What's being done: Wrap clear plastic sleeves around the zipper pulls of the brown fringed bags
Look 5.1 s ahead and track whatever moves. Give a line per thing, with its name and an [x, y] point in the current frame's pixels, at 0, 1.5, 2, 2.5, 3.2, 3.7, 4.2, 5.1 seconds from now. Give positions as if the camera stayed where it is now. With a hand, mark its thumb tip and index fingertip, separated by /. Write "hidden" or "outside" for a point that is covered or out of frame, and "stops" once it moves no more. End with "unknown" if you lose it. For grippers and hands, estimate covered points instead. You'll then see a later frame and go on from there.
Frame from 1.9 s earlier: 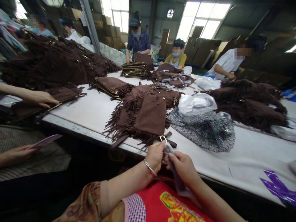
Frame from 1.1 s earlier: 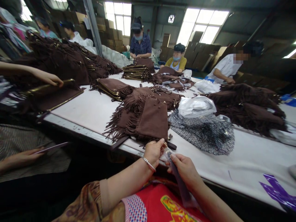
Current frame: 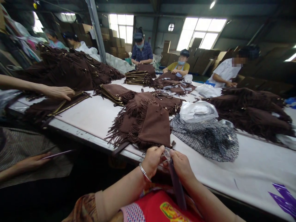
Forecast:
brown wrist strap in a clear plastic sleeve: [176, 181] [171, 187] [170, 184] [161, 175] [149, 168] [147, 173] [147, 180] [156, 164]
left hand: [167, 147]/[166, 152] [169, 151]/[168, 157] [164, 139]/[167, 144] [165, 155]/[163, 160] [157, 162]/[156, 165] [157, 164]/[157, 173] [159, 161]/[156, 169] unknown
right hand: [170, 150]/[166, 156] [163, 163]/[163, 171] [164, 162]/[164, 170] [160, 162]/[157, 167] [155, 160]/[157, 161] [156, 163]/[159, 166] [158, 165]/[158, 165] [231, 133]/[228, 136]

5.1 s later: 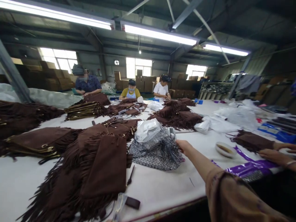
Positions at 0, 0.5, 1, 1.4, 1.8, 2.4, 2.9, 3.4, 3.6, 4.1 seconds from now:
brown wrist strap in a clear plastic sleeve: outside [116, 215] outside outside outside outside outside outside outside outside

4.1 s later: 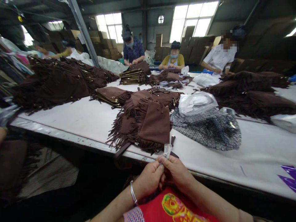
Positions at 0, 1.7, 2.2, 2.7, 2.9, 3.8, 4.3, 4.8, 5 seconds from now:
small clear plastic sleeve: hidden hidden hidden [184, 111] [180, 133] [170, 144] [171, 151] [176, 154] [178, 158]

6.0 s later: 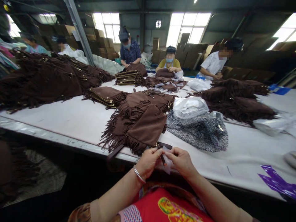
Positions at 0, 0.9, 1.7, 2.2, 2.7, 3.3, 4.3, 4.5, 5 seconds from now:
brown fringed bag: [147, 127] [147, 127] [145, 128] [145, 128] [145, 129] [145, 133] stops
brown wrist strap in a clear plastic sleeve: hidden hidden [139, 161] [137, 162] [133, 167] [128, 172] stops
small clear plastic sleeve: [166, 163] [166, 167] [162, 162] [158, 159] [155, 161] [144, 167] [144, 167] [144, 166] hidden
left hand: [164, 150]/[165, 154] [161, 145]/[163, 147] [158, 155]/[157, 158] [156, 152]/[158, 155] unknown
right hand: [165, 153]/[169, 158] [164, 160]/[167, 164] [158, 150]/[160, 155] [156, 146]/[158, 152] [154, 148]/[153, 152] [146, 161]/[146, 163] [148, 162]/[146, 165] [146, 161]/[146, 166] [147, 166]/[144, 166]

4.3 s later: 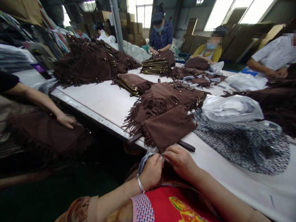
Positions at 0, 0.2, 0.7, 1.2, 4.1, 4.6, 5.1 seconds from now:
brown fringed bag: [167, 128] [167, 128] [167, 128] [168, 129] hidden [174, 129] [174, 129]
small clear plastic sleeve: [162, 159] [162, 159] hidden hidden hidden [172, 160] [173, 161]
right hand: [167, 156]/[164, 159] [166, 155]/[165, 159] [165, 159]/[162, 158] [166, 163]/[169, 165] [283, 166]/[280, 168] [175, 158]/[178, 166] [173, 155]/[178, 164]

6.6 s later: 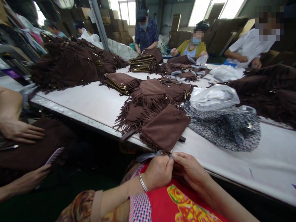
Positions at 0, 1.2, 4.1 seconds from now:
brown fringed bag: [165, 128] [166, 129] [142, 48]
brown wrist strap in a clear plastic sleeve: [146, 157] [141, 161] hidden
small clear plastic sleeve: [171, 159] [175, 167] hidden
left hand: [173, 160]/[172, 171] [168, 158]/[170, 163] outside/[150, 5]
right hand: [173, 156]/[173, 161] [171, 163]/[168, 162] [196, 128]/[198, 119]

